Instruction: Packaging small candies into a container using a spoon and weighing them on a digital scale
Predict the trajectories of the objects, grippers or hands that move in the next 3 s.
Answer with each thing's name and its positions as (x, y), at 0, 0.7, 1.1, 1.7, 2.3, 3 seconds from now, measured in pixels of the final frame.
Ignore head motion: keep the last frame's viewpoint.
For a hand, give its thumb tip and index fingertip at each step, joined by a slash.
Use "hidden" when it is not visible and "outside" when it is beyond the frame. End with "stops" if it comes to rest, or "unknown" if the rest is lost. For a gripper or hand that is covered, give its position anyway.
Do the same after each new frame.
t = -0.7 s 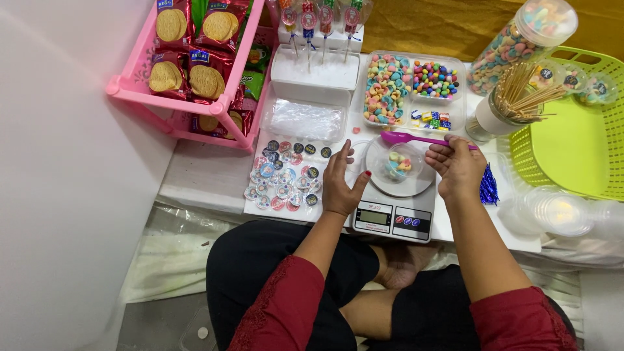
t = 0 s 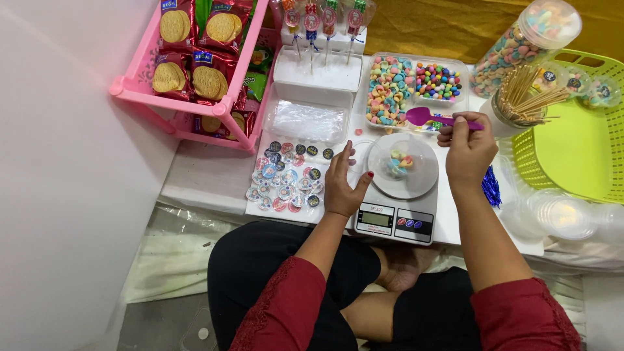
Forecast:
purple plastic spoon: (439, 120) (425, 119) (427, 122) (429, 124) (459, 137) (431, 118)
right hand: (462, 120)/(456, 118) (445, 116)/(439, 115) (451, 121)/(447, 120) (456, 130)/(451, 127) (493, 132)/(491, 132) (441, 117)/(436, 117)

